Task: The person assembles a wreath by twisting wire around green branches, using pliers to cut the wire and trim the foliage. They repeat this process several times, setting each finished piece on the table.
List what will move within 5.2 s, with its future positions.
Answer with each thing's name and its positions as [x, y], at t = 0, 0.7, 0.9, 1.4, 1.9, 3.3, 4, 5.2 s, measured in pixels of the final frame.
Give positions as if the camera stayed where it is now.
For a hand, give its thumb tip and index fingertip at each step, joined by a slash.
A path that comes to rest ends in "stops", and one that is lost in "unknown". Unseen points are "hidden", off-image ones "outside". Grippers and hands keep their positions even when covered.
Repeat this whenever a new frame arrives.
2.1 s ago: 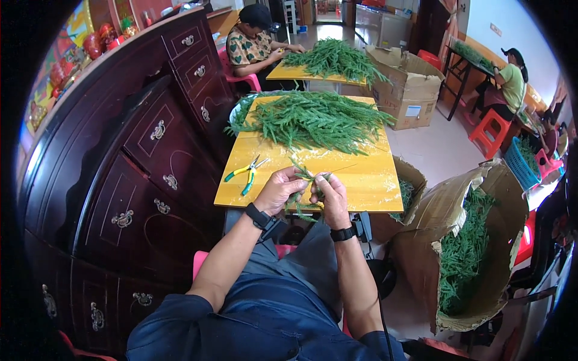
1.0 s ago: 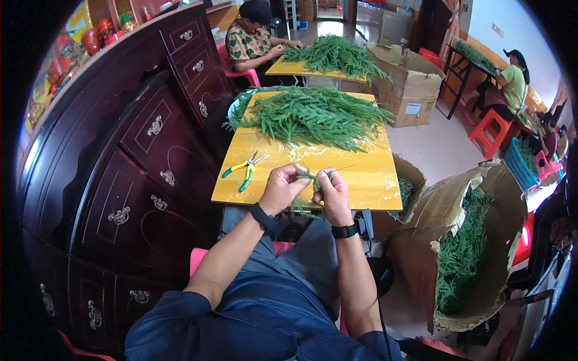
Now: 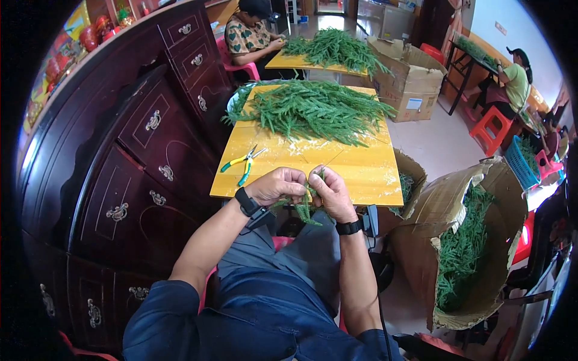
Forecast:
small green sprig with wire stem: [304, 199] [302, 193] [299, 187] [303, 191] [303, 193] [296, 207] [297, 197] [299, 198]
left hand: [305, 187]/[302, 191] [298, 181]/[300, 181] [297, 177]/[298, 179] [300, 178]/[300, 178] [297, 177]/[306, 187] [296, 195]/[306, 194] [293, 178]/[297, 181] [297, 185]/[291, 181]

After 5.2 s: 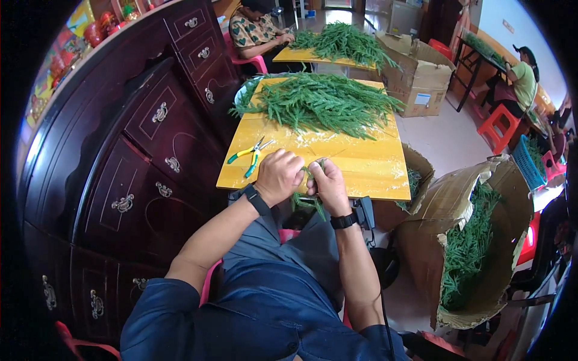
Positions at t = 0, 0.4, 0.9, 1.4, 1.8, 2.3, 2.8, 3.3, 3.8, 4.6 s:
small green sprig with wire stem: [305, 190] [300, 191] [300, 196] [301, 199] [305, 193] [326, 175] [356, 165] [364, 164] stops
left hand: [303, 177]/[297, 173] [297, 179]/[303, 182] [299, 186]/[310, 190] [301, 194]/[293, 195] [298, 188]/[290, 188] [301, 172]/[298, 168] [255, 167]/[248, 152] [271, 146]/[268, 138] [294, 134]/[289, 136] [311, 196]/[313, 195]
right hand: [310, 165]/[309, 172] [314, 170]/[311, 175] [315, 170]/[312, 176] [311, 178]/[315, 185] [305, 178]/[313, 178] [337, 166]/[338, 169] [364, 163]/[368, 161] [369, 158]/[382, 149] [334, 165]/[334, 160] [343, 158]/[339, 159]

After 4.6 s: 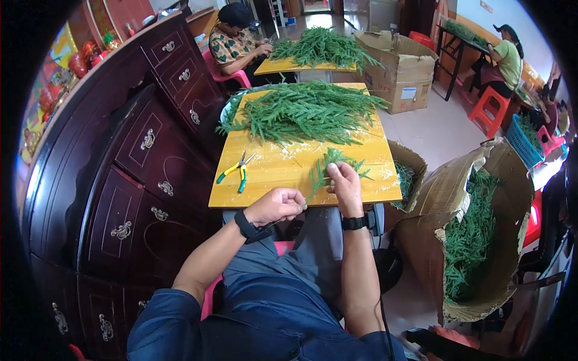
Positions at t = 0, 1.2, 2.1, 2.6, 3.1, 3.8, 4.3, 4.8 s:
green fern-like branch with wire stem: [321, 173] [315, 164] [302, 189] [296, 190] [300, 191] stops
left hand: [301, 207]/[303, 206] [273, 182]/[280, 177] [290, 179]/[295, 174] [291, 178]/[298, 172] [293, 180]/[302, 171] [298, 184]/[303, 176] [301, 181]/[302, 178] [296, 179]/[297, 177]
right hand: [329, 166]/[326, 167] [335, 160]/[331, 157] [312, 183]/[310, 177] [303, 187]/[304, 179] [309, 177]/[308, 174] [307, 183]/[308, 183] [308, 173]/[308, 176] [308, 171]/[308, 175]

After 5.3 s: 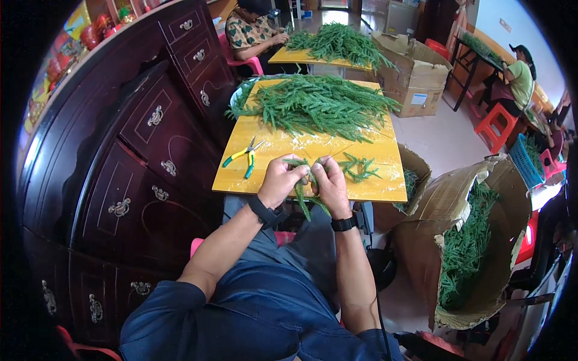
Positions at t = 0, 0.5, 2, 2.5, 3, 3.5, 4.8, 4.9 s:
green fern-like branch with wire stem: [306, 185] [310, 187] [305, 193] [308, 190] [306, 187] [304, 195] [302, 201] [305, 204]
left hand: [306, 169]/[307, 167] [307, 174]/[308, 168] [303, 171]/[306, 172] [304, 169]/[302, 167] [297, 167]/[301, 164] [295, 173]/[307, 187] [299, 188]/[301, 189] [296, 189]/[300, 193]
right hand: [314, 165]/[314, 168] [319, 165]/[319, 167] [311, 171]/[312, 172] [314, 166]/[313, 168] [318, 164]/[317, 166] [316, 172]/[315, 174] [307, 175]/[307, 179] [310, 177]/[309, 181]

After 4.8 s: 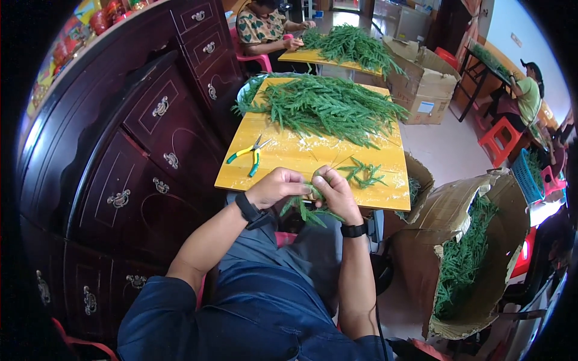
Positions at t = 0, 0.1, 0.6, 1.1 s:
green fern-like branch with wire stem: [307, 204] [310, 208] [308, 215] [309, 186]
left hand: [305, 190]/[307, 192] [302, 192]/[306, 196] [304, 202]/[305, 207] [296, 177]/[296, 176]
right hand: [314, 179]/[314, 182] [317, 181]/[316, 184] [308, 192]/[308, 196] [321, 174]/[321, 177]

